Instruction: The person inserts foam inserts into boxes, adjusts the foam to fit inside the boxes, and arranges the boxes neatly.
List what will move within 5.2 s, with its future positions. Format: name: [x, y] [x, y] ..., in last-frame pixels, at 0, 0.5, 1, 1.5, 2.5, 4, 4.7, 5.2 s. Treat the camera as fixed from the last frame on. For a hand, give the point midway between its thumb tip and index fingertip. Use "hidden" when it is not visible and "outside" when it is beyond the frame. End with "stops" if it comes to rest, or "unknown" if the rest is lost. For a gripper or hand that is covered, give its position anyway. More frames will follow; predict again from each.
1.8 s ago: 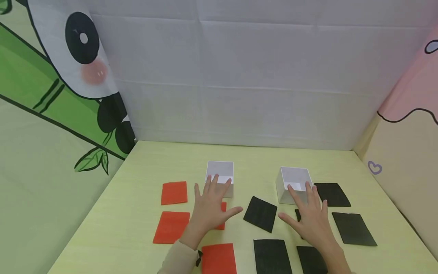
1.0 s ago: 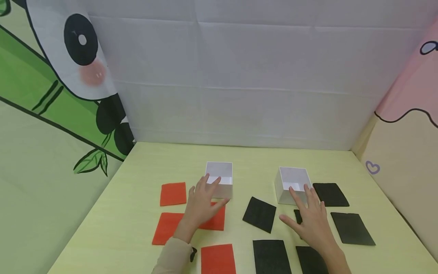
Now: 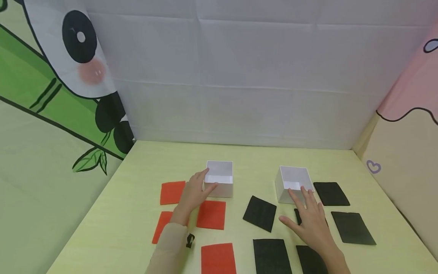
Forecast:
black foam square: [259, 213] [259, 213] [259, 213] [259, 213] [259, 213] [259, 213] [261, 209] [261, 199]

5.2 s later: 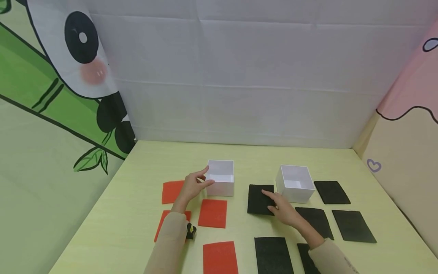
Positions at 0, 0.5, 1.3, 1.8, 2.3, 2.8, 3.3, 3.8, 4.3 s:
black foam square: [261, 199] [260, 192] [255, 181] [244, 172] [233, 168] [224, 165] [220, 169] stops
right hand: [259, 198] [260, 189] [258, 176] [248, 168] [238, 163] [228, 161] [223, 163] [222, 166] [222, 170]

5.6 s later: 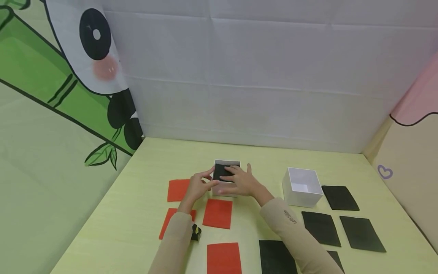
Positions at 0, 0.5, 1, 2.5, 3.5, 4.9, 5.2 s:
right hand: [215, 184] [221, 185] [213, 184] [221, 184] [239, 204] [265, 252] [266, 260]

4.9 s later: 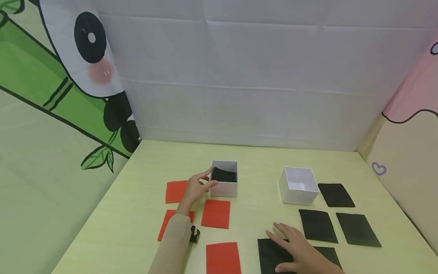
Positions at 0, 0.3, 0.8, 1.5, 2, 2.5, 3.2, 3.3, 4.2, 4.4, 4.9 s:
black foam square: [275, 257] [275, 257] [275, 257] [276, 257] [275, 254] [274, 243] [276, 224] [275, 222] [261, 209] [258, 205] [255, 195]
right hand: [264, 248] [265, 256] [268, 260] [268, 258] [271, 249] [270, 232] [275, 214] [275, 213] [263, 200] [261, 197] [257, 188]

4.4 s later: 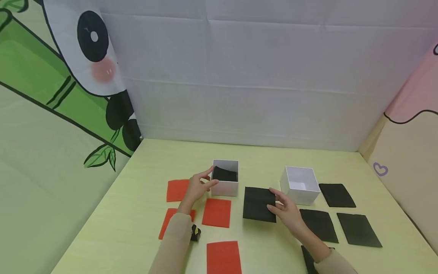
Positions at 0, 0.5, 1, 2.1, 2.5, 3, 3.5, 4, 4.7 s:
black foam square: [259, 205] [256, 195] [251, 184] [234, 169] [229, 168] [226, 168] [226, 170] stops
right hand: [262, 197] [258, 188] [253, 177] [237, 163] [232, 162] [228, 161] [226, 165] [224, 168] [222, 173]

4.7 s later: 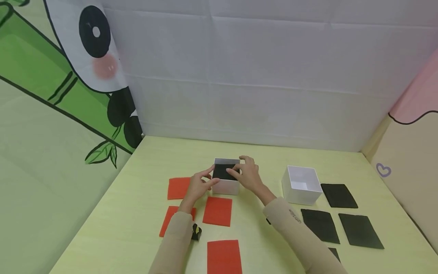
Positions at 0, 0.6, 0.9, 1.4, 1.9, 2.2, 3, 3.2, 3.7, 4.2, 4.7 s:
right hand: [224, 172] [222, 178] [222, 181] [212, 179] [210, 179] [210, 177] [220, 170] [222, 170] [230, 170] [237, 172] [244, 179]

